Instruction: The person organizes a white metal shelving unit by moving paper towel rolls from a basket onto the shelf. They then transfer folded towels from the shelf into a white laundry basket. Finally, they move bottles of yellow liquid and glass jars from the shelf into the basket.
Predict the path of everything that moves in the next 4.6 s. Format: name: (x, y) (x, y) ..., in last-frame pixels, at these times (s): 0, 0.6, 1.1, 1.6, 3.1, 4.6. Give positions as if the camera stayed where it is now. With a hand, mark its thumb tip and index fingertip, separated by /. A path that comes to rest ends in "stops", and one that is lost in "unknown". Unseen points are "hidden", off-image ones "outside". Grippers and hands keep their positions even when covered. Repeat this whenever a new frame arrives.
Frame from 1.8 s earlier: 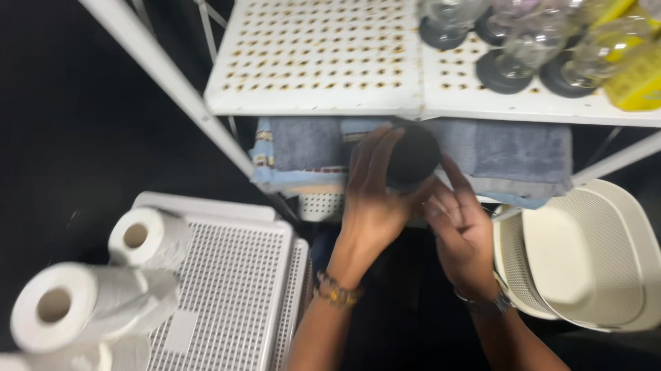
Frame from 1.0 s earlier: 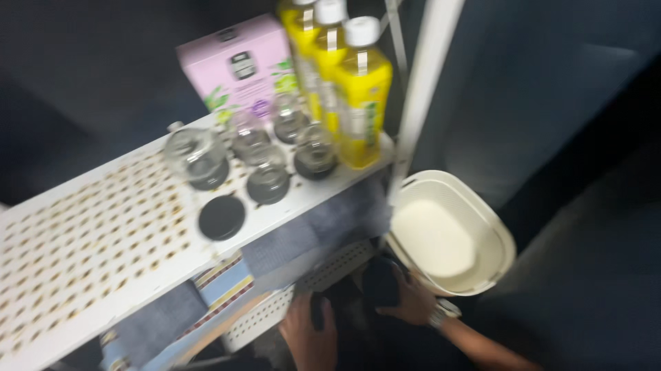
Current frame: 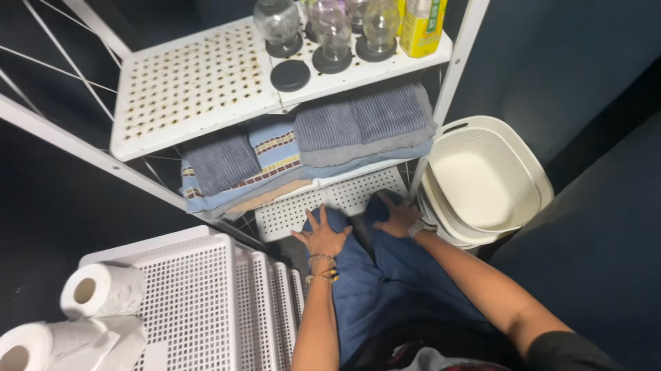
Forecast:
left hand: (352, 233)/(324, 209) (346, 226)/(320, 206) (343, 226)/(318, 211) (341, 227)/(317, 212) (340, 230)/(316, 214) outside
right hand: (370, 230)/(381, 195) (379, 222)/(392, 188) (385, 218)/(400, 186) (386, 217)/(402, 188) (391, 215)/(407, 188) (134, 357)/(110, 318)

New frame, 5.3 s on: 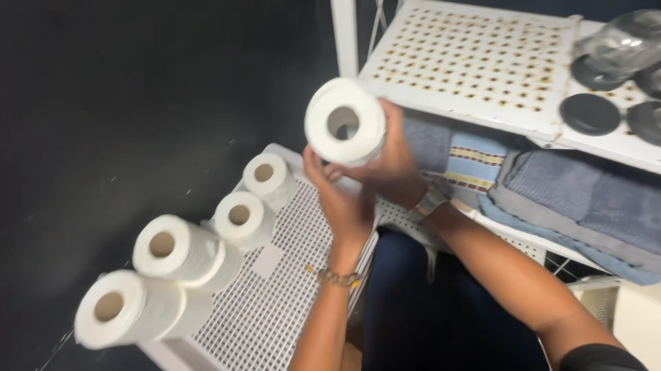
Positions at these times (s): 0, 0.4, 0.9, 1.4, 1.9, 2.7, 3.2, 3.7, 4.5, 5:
white paper roll: (345, 124) (435, 22) (431, 2) outside stops
white paper roll: (244, 220) (244, 220) (244, 220) (244, 220) (244, 220) (244, 220) (274, 229) (366, 166) (481, 84) (498, 12)
left hand: (380, 167)/(305, 150) (449, 51)/(400, 20) (440, 38)/(421, 26) (437, 33)/(423, 24) (411, 49)/(414, 37) (256, 247)/(256, 252) (259, 249)/(255, 255) (364, 171)/(324, 156) (488, 27)/(478, 30) (490, 26)/(470, 35)
right hand: (333, 165)/(377, 102) (423, 61)/(473, 2) (433, 38)/(447, 18) (433, 36)/(446, 16) (441, 36)/(455, 14) (279, 245)/(250, 220) (298, 253)/(285, 245) (379, 220)/(394, 154) (463, 128)/(510, 46) (473, 33)/outside

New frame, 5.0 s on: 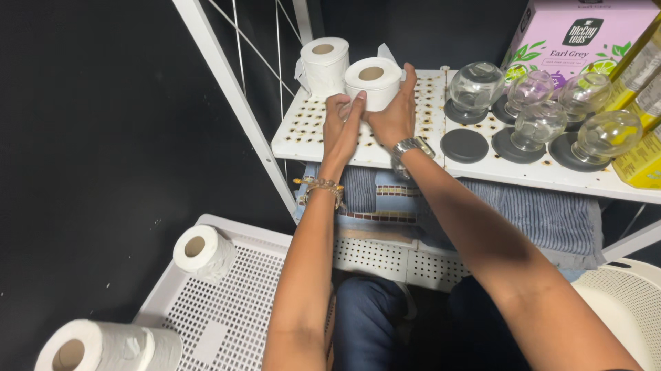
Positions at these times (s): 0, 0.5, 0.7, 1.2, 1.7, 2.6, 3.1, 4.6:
white paper roll: (373, 85) (365, 63) (367, 61) (359, 71) stops
white paper roll: (203, 253) (203, 253) (203, 253) (203, 253) (203, 253) (216, 222) (401, 73) (420, 65)
left hand: (361, 101)/(353, 106) (380, 96)/(363, 99) (379, 97)/(369, 97) (369, 99)/(356, 91) (204, 286)/(192, 281) (201, 240)/(187, 228) (398, 107)/(377, 81) (435, 329)/(430, 322)
right hand: (355, 104)/(411, 64) (363, 113)/(387, 81) (366, 117)/(391, 83) (362, 107)/(368, 99) (309, 149)/(306, 156) (237, 258)/(220, 207) (426, 96)/(419, 64) (368, 336)/(362, 333)

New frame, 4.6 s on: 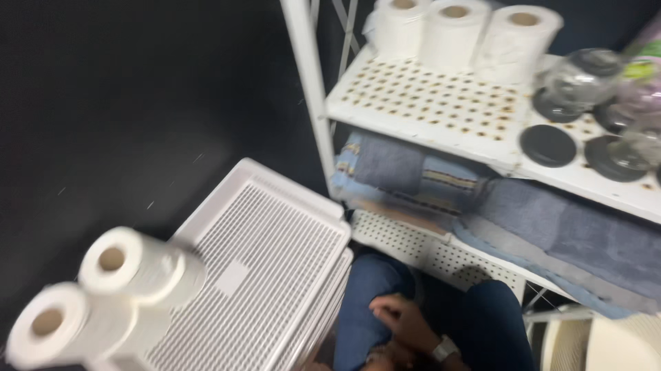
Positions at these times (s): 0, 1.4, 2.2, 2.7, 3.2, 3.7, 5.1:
white paper roll: (126, 264) (126, 264) (284, 206) (409, 3) outside outside outside
white paper roll: (183, 278) (183, 278) (183, 278) (183, 278) (183, 278) (183, 278) (203, 275)
left hand: (446, 328)/(442, 319) (131, 325)/(126, 318) (277, 235)/(252, 208) (379, 7)/(372, 1) outside (304, 172)/(310, 164) (189, 308)/(178, 302)
right hand: (377, 317)/(372, 313) (168, 316)/(159, 260) (310, 249)/(316, 194) (389, 44)/(432, 1) (389, 0)/outside (376, 32)/(372, 33) (217, 315)/(211, 251)

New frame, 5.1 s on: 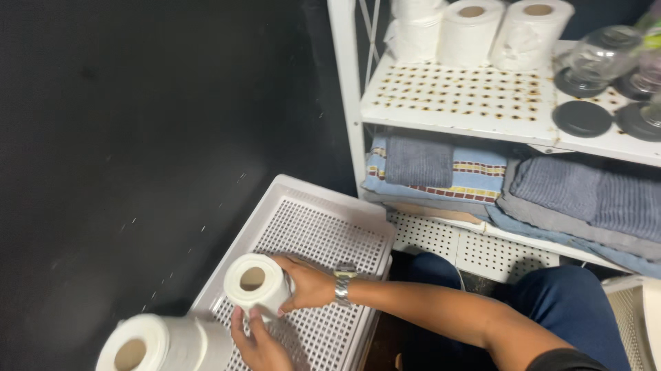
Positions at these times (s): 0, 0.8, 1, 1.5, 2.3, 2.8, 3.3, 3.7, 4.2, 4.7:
white paper roll: (257, 285) (496, 5) outside outside hidden hidden outside stops
white paper roll: (145, 348) (145, 348) (145, 348) (145, 348) (145, 348) (152, 327) (454, 106) outside outside outside
left hand: (253, 318)/(239, 314) (494, 53)/(477, 38) (508, 20)/outside (487, 11)/outside outside outside (476, 177)/(419, 137) (603, 31)/outside (575, 12)/outside (320, 250)/(301, 234)
right hand: (280, 322)/(262, 261) (478, 54)/outside (465, 14)/outside (448, 10)/outside (260, 298)/(234, 260) (204, 363)/(166, 288) (452, 154)/(457, 92) (570, 22)/outside (543, 6)/outside (405, 146)/(401, 120)

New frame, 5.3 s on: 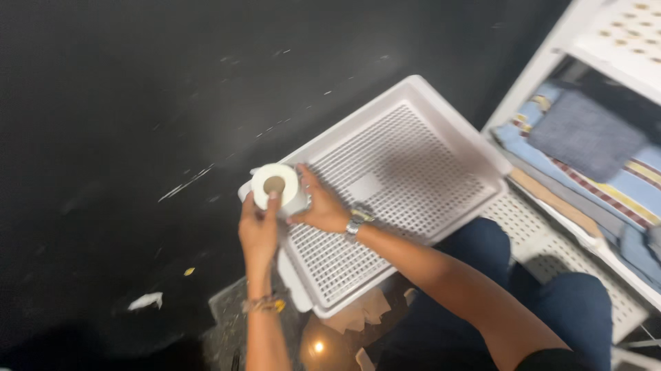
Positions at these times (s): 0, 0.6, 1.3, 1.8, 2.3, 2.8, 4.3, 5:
white paper roll: (277, 189) (549, 137) outside outside outside outside outside hidden
left hand: (277, 198)/(255, 198) (521, 179)/(518, 146) unknown
right hand: (285, 227)/(297, 168) (518, 173)/(568, 108) outside outside outside (572, 368)/(624, 361) outside/(616, 367) outside

